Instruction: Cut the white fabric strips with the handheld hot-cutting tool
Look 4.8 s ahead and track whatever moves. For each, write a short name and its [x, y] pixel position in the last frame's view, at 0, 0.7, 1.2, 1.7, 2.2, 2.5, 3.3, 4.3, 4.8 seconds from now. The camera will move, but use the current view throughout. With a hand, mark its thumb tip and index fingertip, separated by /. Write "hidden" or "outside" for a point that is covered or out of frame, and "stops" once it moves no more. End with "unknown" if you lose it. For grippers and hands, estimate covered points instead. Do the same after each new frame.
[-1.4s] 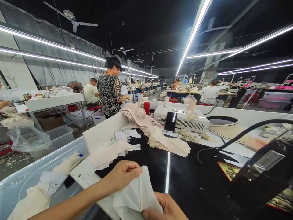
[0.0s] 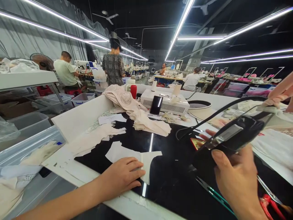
black handheld hot-cutting tool: [231, 141] [200, 152] [192, 150] [190, 150] [189, 150] [189, 149] [185, 150] [182, 148] [184, 148]
left hand: [140, 185]/[145, 174] [150, 181]/[150, 185] [151, 182]/[151, 185] [152, 177]/[154, 182] [149, 176]/[153, 180] [147, 177]/[153, 181] [148, 184]/[150, 182] stops
right hand: [204, 146]/[228, 132] [181, 160]/[186, 142] [177, 158]/[181, 142] [174, 158]/[179, 142] [174, 159]/[179, 143] [174, 158]/[179, 143] [173, 157]/[179, 144] stops

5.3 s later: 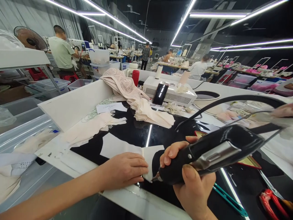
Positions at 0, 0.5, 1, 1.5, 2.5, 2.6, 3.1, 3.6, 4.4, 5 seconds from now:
white fabric piece: [129, 149] [117, 149] [116, 150] stops
black handheld hot-cutting tool: [211, 154] [233, 142] [234, 145] [230, 146] [239, 152] [239, 152] [224, 144] [222, 144] [225, 155] [236, 158]
left hand: [146, 181]/[150, 174] [153, 184]/[158, 178] [159, 180]/[164, 173] [159, 180]/[164, 173] [152, 180]/[157, 177] [152, 179]/[157, 177] [154, 177]/[157, 178] stops
right hand: [185, 160]/[189, 141] [205, 141]/[212, 130] [207, 147]/[211, 134] [203, 146]/[208, 135] [209, 155]/[213, 140] [209, 154]/[213, 139] [198, 148]/[203, 134] [196, 147]/[202, 134] [199, 159]/[202, 142] [203, 159]/[210, 145]

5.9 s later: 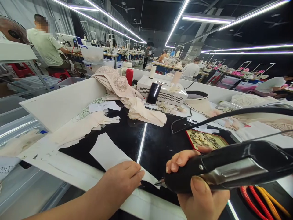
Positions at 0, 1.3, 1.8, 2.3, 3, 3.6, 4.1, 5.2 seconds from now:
white fabric piece: [114, 156] [116, 159] [115, 158] [131, 178] [145, 163] [142, 159] [143, 156] [146, 162]
black handheld hot-cutting tool: [227, 168] [185, 139] [178, 136] [195, 129] [241, 156] [232, 158] [236, 160] [214, 144]
left hand: [138, 178]/[144, 174] [147, 195]/[146, 178] [147, 194]/[146, 178] [129, 173]/[139, 172] [139, 164]/[135, 166] [157, 183]/[158, 183] [151, 178]/[155, 176] [151, 184]/[156, 176]
right hand: [193, 169]/[199, 150] [163, 142]/[172, 131] [158, 138]/[166, 127] [167, 136]/[178, 124] [203, 155]/[210, 139] [198, 159]/[207, 144] [200, 162]/[207, 145] [186, 143]/[196, 133]

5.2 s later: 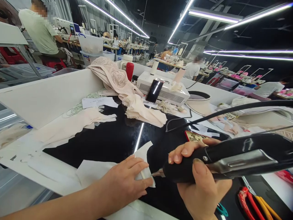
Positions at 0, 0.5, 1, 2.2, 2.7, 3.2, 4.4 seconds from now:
white fabric piece: [142, 165] [142, 167] [147, 189] [141, 183] [141, 183] [143, 180] [143, 183]
black handheld hot-cutting tool: [229, 159] [223, 150] [233, 168] [233, 170] [227, 160] [220, 154] [200, 137]
left hand: [146, 190]/[152, 182] [147, 190]/[152, 181] [145, 189]/[150, 181] [134, 197]/[148, 177] [135, 197]/[148, 179] [139, 200]/[149, 179] [142, 200]/[151, 177]
right hand: [193, 154]/[205, 142] [186, 146]/[199, 136] [200, 166]/[208, 149] [196, 165]/[207, 152] [194, 159]/[204, 145] [183, 151]/[194, 139] [170, 135]/[183, 127]

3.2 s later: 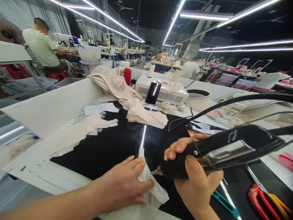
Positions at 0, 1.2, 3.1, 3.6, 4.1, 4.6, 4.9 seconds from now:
white fabric piece: [149, 183] [148, 187] [126, 176] [144, 112] stops
black handheld hot-cutting tool: [221, 152] [197, 136] [264, 130] stops
left hand: [146, 205]/[155, 182] [149, 205]/[157, 180] [119, 158]/[118, 152] [134, 101]/[130, 103] [131, 110]/[134, 110] [133, 113]/[136, 111] [135, 117]/[135, 114]
right hand: [184, 151]/[194, 139] [170, 136]/[182, 127] [136, 159]/[132, 162] [155, 112]/[150, 112] [152, 116]/[148, 115] [146, 120]/[147, 118] [148, 121]/[148, 120]

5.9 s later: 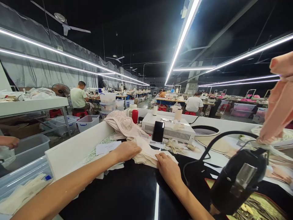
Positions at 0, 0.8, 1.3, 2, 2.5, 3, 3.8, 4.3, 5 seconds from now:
white fabric piece: [149, 150] [152, 156] stops
white fabric piece: hidden hidden hidden [100, 169] [107, 186] [111, 214] outside outside outside
left hand: [138, 152]/[139, 154] [151, 156]/[150, 149] [147, 152]/[146, 143] [105, 159]/[101, 160] [112, 174]/[108, 179] unknown
right hand: [160, 161]/[156, 157] [154, 161]/[152, 153] [151, 168]/[152, 153] [137, 206]/[128, 190] [121, 196]/[119, 192] [120, 214]/outside [134, 213]/[129, 206] [138, 208]/[137, 207] outside

